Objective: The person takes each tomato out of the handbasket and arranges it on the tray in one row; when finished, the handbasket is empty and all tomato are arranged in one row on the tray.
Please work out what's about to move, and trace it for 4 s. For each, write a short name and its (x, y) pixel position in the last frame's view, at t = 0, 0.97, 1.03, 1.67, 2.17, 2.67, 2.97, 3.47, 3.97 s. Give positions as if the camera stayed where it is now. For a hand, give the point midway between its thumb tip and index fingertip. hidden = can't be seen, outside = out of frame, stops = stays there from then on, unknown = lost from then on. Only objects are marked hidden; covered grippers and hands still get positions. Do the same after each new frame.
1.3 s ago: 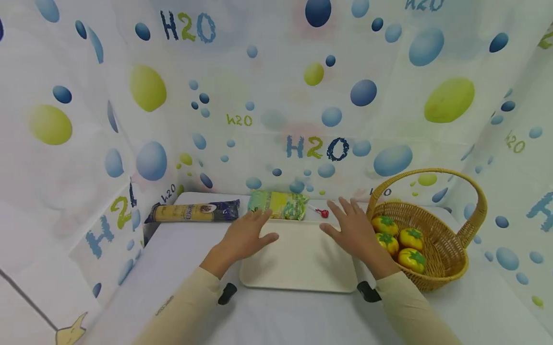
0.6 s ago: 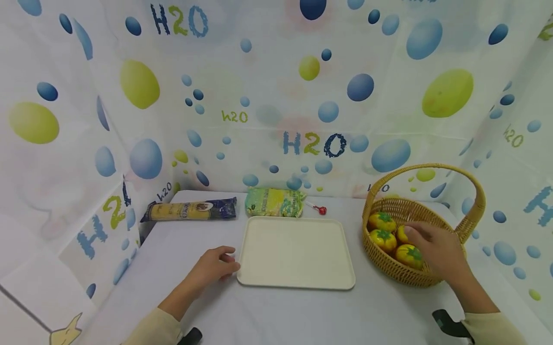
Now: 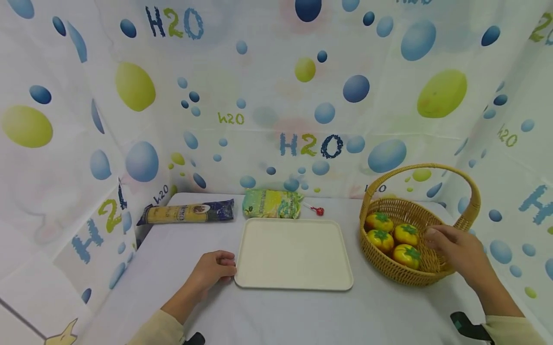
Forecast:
yellow-red tomato with green top: (406, 235) (406, 235) (406, 235) (406, 234) (404, 234) (410, 226) (410, 217) (398, 214) (386, 219)
right hand: (419, 229) (415, 224) (414, 225) (405, 230) (404, 230) (411, 219) (409, 212) (397, 208) (385, 212)

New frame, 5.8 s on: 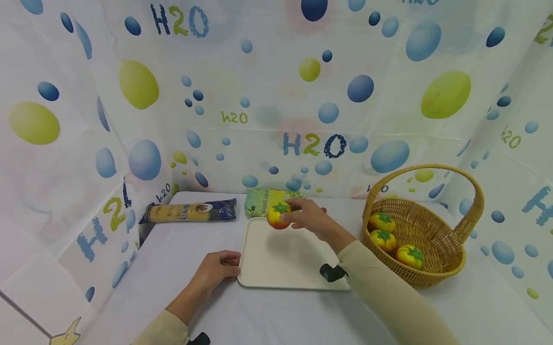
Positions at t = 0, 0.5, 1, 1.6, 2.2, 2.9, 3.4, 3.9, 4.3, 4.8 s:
yellow-red tomato with green top: (279, 216) (265, 222) (260, 228) (258, 233) stops
right hand: (275, 209) (261, 216) (256, 223) (253, 228) (251, 228) (250, 226) (252, 225) (274, 216) (308, 213) (363, 213)

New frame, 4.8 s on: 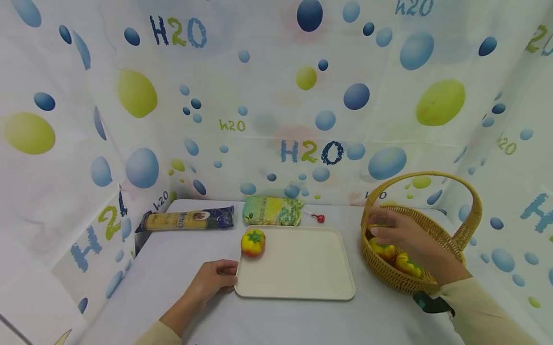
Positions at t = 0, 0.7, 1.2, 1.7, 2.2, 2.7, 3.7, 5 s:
yellow-red tomato with green top: (410, 265) (410, 265) (410, 265) (410, 265) (408, 262) (408, 260) (412, 255) (383, 238)
right hand: (361, 219) (406, 225) (407, 237) (399, 249) (396, 259) (396, 255) (402, 245) (374, 228)

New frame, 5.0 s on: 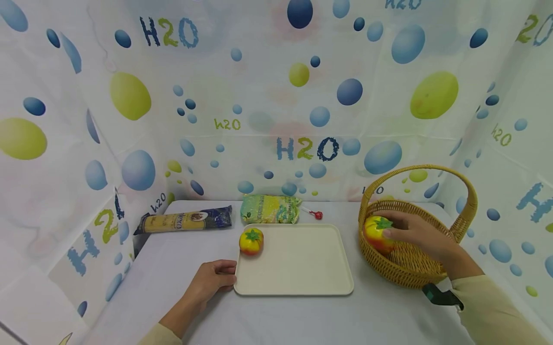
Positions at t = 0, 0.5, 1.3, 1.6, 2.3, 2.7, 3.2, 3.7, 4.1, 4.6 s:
yellow-red tomato with green top: (379, 233) (357, 233) (320, 229) (302, 227) (282, 234) (277, 239) (272, 244) stops
right hand: (370, 224) (348, 223) (310, 220) (293, 220) (272, 227) (267, 231) (265, 235) (266, 234) (268, 230) (294, 224)

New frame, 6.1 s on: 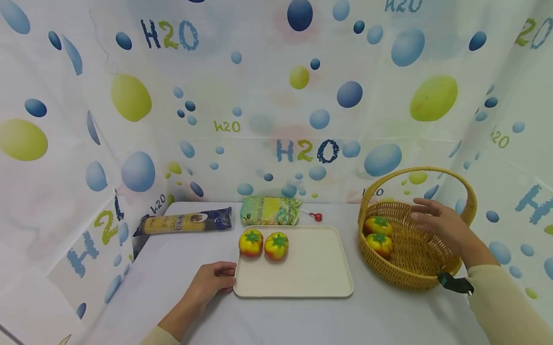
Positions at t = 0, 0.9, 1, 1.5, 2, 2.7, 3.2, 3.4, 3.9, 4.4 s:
yellow-red tomato with green top: (378, 226) (378, 226) (378, 226) (376, 226) (376, 226) (389, 214) (390, 218) (389, 221) (370, 224) (343, 222)
right hand: (406, 206) (380, 215) (378, 217) (374, 224) (372, 225) (384, 212) (387, 214) (386, 215) (366, 219) (338, 219)

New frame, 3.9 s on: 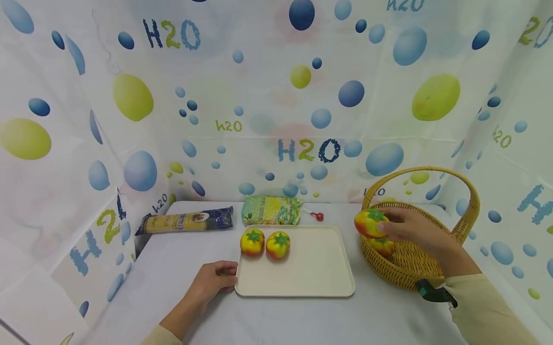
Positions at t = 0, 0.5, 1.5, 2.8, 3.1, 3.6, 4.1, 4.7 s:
yellow-red tomato with green top: (372, 223) (344, 222) (312, 230) (303, 243) stops
right hand: (368, 219) (339, 219) (308, 225) (298, 240) (298, 239) (300, 237) (312, 231) (360, 218)

